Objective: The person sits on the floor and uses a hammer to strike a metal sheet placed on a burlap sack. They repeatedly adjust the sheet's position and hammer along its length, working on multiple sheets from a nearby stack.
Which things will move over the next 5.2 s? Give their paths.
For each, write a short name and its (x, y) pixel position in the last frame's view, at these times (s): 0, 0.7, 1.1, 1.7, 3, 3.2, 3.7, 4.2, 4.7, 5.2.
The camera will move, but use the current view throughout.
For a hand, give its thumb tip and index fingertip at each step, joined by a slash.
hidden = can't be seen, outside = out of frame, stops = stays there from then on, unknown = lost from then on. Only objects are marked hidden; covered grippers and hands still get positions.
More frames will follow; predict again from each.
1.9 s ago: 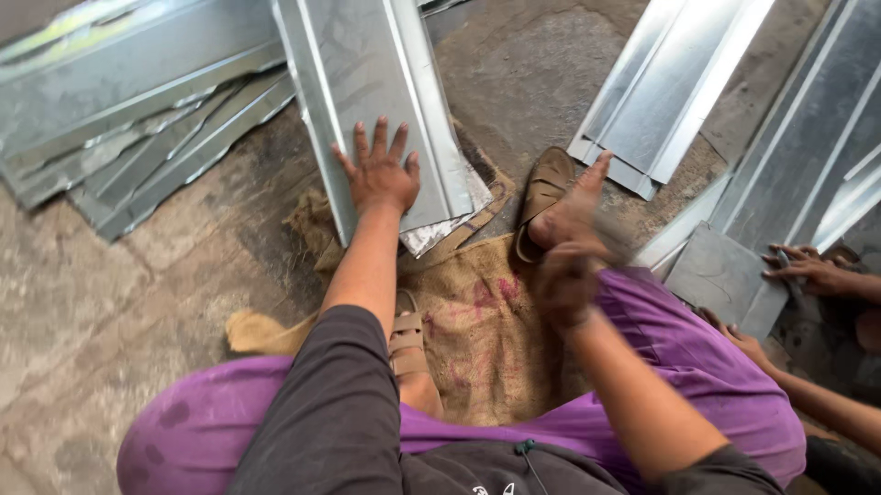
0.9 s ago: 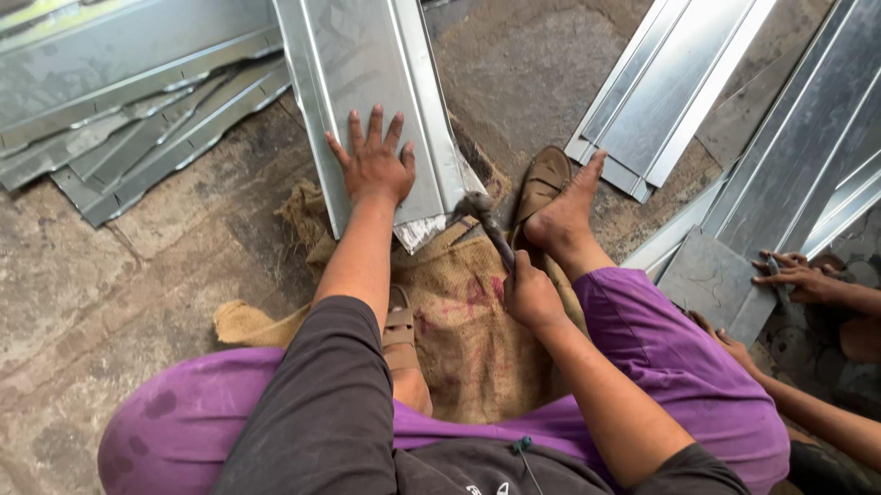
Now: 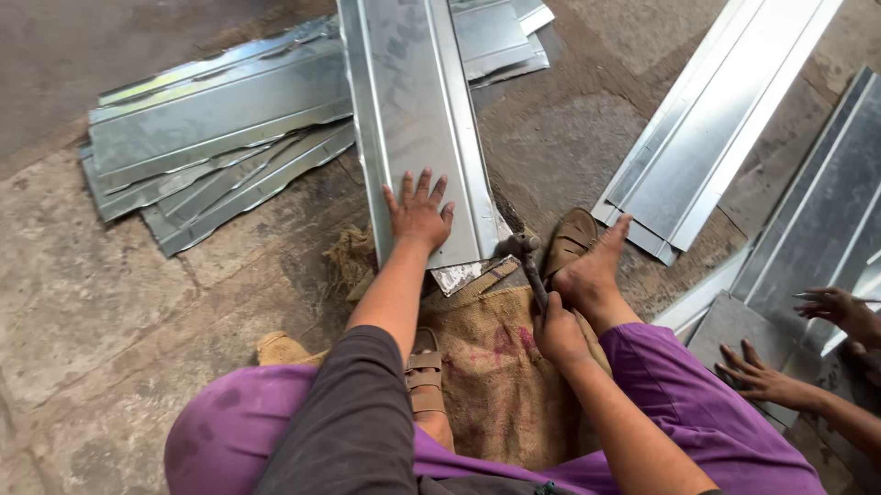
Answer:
ball-peen hammer: (531, 271) (549, 272) (525, 273) (518, 264) (529, 213) (668, 329) (669, 303) (589, 230) (559, 221) (602, 222)
long ribbed metal sheet: (413, 96) (426, 113) (463, 129) (465, 140) stops
left hand: (451, 203)/(440, 173) (392, 183)/(389, 199) (428, 190)/(426, 207) (426, 166)/(413, 176) (429, 164)/(423, 182) (430, 167)/(425, 185) (431, 167)/(426, 182) (431, 164)/(426, 182) stops
right hand: (537, 317)/(550, 299) (553, 319)/(557, 305) (538, 318)/(543, 303) (527, 303)/(534, 302) (513, 271)/(513, 260) (514, 277)/(518, 263) (527, 274)/(537, 264) (521, 275)/(522, 265) (519, 267)/(519, 270) (537, 268)/(554, 251)

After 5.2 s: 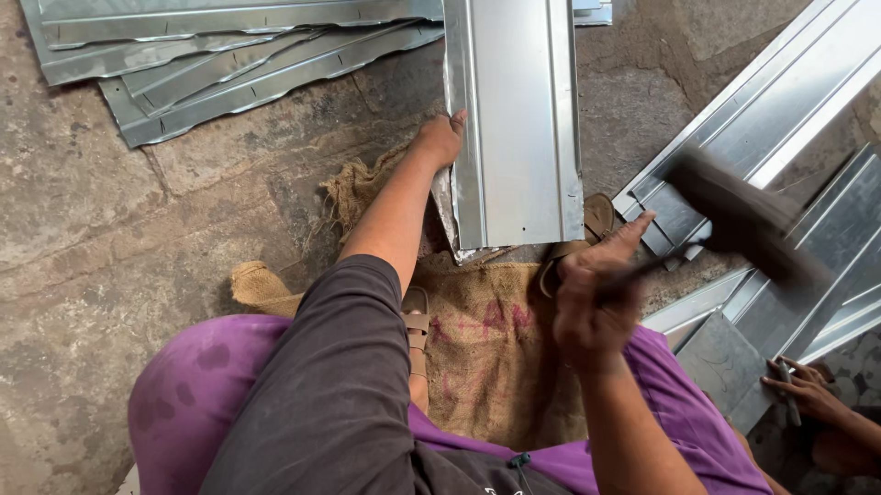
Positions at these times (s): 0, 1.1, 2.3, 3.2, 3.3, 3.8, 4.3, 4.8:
ball-peen hammer: (674, 254) (501, 237) (582, 247) (498, 283) (510, 294) (650, 334) (494, 254) (516, 310)
left hand: (463, 111)/(449, 130) (463, 107)/(452, 130) (463, 104)/(448, 125) (465, 104)/(451, 129) (463, 105)/(449, 129) (467, 103)/(453, 127) (462, 103)/(447, 123) (459, 110)/(440, 105)
right hand: (581, 282)/(607, 269) (518, 280)/(525, 268) (553, 305)/(558, 296) (517, 329)/(521, 315) (515, 329)/(521, 315) (549, 288)/(557, 289) (513, 297)/(520, 287) (523, 369)/(523, 359)

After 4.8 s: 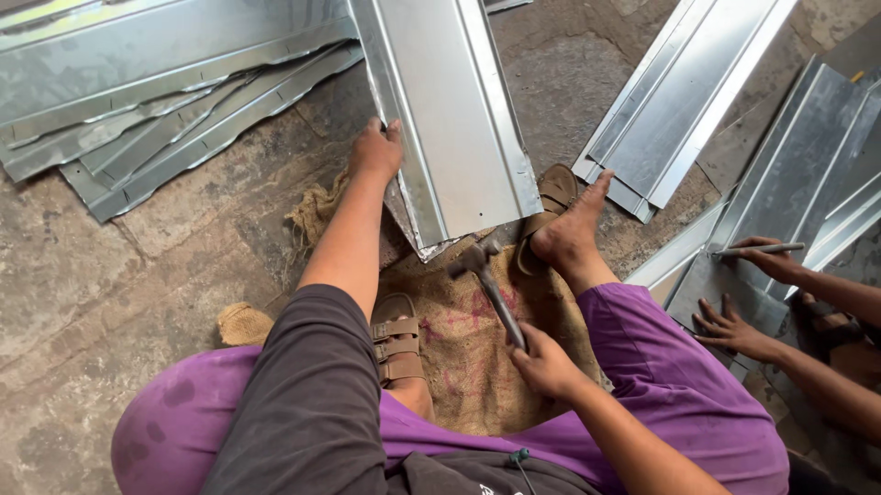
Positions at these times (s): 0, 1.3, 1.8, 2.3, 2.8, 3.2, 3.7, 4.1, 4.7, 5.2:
ball-peen hammer: (494, 294) (508, 340) (508, 340) (508, 340) (508, 340) (508, 340) (508, 340) (508, 340) (504, 331) (522, 341)
long ribbed metal sheet: (438, 85) (448, 83) (409, 109) (408, 123) (421, 136) (446, 146) (456, 138) (461, 134) (467, 129) (481, 129)
left hand: (397, 121)/(381, 121) (415, 240)/(404, 258) (376, 232)/(364, 258) (372, 233)/(361, 260) (333, 218)/(309, 245) (319, 204)/(285, 214) (403, 222)/(374, 183) (448, 261)/(416, 210) (424, 264)/(399, 206) (430, 262)/(406, 203)
right hand: (511, 348)/(510, 340) (527, 220)/(524, 222) (490, 260)/(489, 270) (485, 261)/(478, 270) (431, 295)/(427, 313) (378, 320)/(377, 339) (378, 316)/(376, 333) (362, 318)/(356, 320) (498, 331)/(509, 314) (500, 321)/(505, 326)

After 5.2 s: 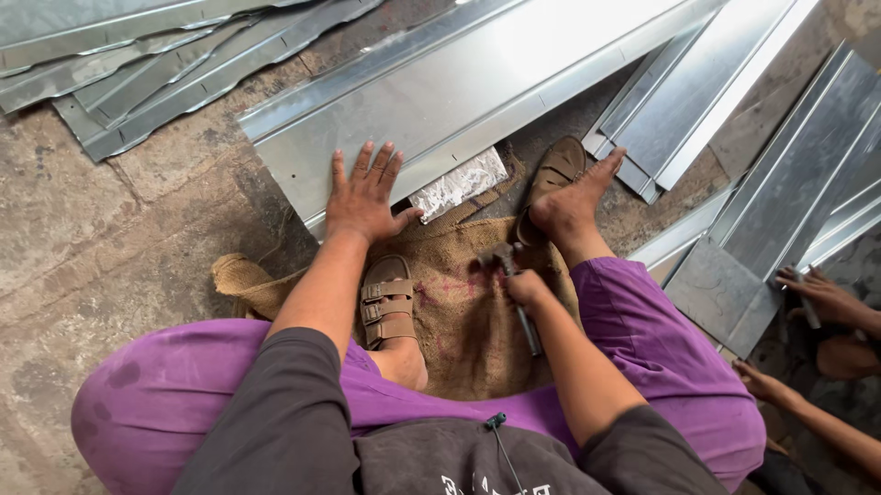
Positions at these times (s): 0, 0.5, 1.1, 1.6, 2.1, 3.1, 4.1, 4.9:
ball-peen hammer: (519, 296) (578, 281) (831, 217) (563, 133) (497, 183) (782, 310) (487, 192) (512, 179)
long ribbed metal sheet: (475, 66) (475, 64) (493, 48) (487, 46) (499, 47) (494, 61) (501, 51) (503, 62)
right hand: (500, 276)/(505, 282) (815, 177)/(834, 153) (657, 170)/(676, 149) (548, 173)/(568, 153) (500, 201)/(507, 191) (601, 201)/(623, 187) (492, 216)/(501, 200) (513, 206)/(523, 186)

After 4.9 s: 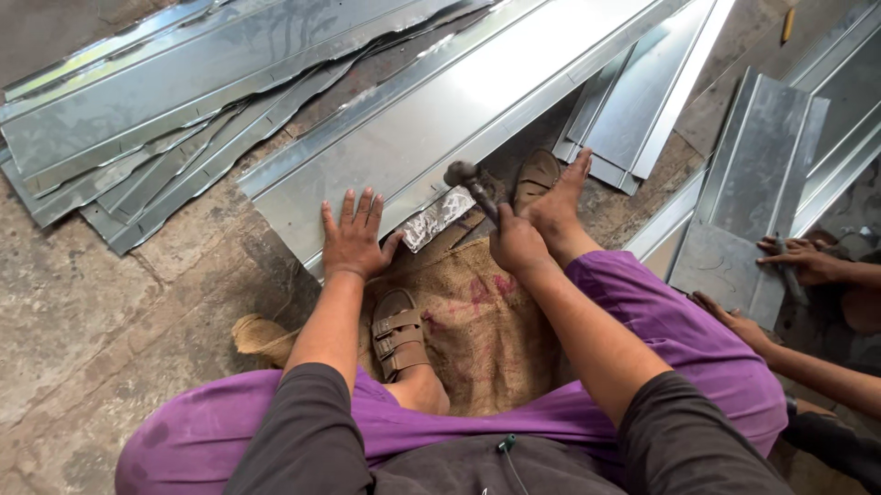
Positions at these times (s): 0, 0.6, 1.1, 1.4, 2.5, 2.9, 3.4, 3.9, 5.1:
ball-peen hammer: (483, 201) (507, 240) (517, 267) (515, 277) (799, 281) (541, 148) (496, 200) (492, 222) (479, 212)
long ribbed metal sheet: (461, 99) (469, 109) (420, 132) (420, 132) (438, 138) (444, 136) (448, 129) (444, 132) (441, 134)
left hand: (401, 232)/(377, 193) (379, 240)/(386, 199) (267, 256)/(291, 219) (341, 236)/(313, 206) (380, 249)/(382, 198) (381, 246)/(380, 194) (380, 243)/(376, 191) (379, 241)/(374, 188) (378, 244)/(368, 189)
right hand: (496, 225)/(501, 205) (510, 264)/(513, 254) (517, 284)/(519, 288) (513, 295)/(520, 299) (679, 198)/(716, 191) (523, 216)/(534, 203) (501, 239)/(505, 229) (502, 237)/(506, 229) (494, 250)/(499, 237)

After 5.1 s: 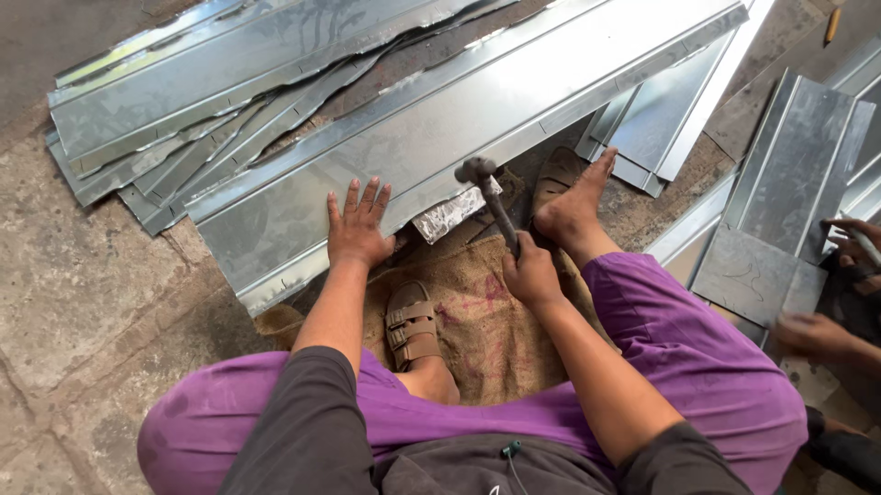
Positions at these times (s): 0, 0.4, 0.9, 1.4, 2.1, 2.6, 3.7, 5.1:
ball-peen hammer: (497, 209) (498, 223) (524, 216) (509, 194) (526, 212) (512, 210) (517, 210) (699, 320)
long ribbed metal sheet: (461, 131) (461, 130) (461, 128) (457, 128) (429, 147) (417, 150) (386, 169) (381, 172)
left hand: (395, 238)/(387, 184) (395, 241)/(386, 186) (395, 240)/(385, 185) (392, 242)/(383, 186) (333, 256)/(331, 205) (390, 242)/(395, 182) (379, 226)/(416, 199) (393, 230)/(419, 196)
right hand: (511, 248)/(516, 234) (505, 250)/(511, 237) (524, 233)/(528, 228) (519, 240)/(527, 225) (530, 254)/(537, 237) (522, 249)/(526, 238) (536, 254)/(544, 239) (532, 237)/(542, 227)

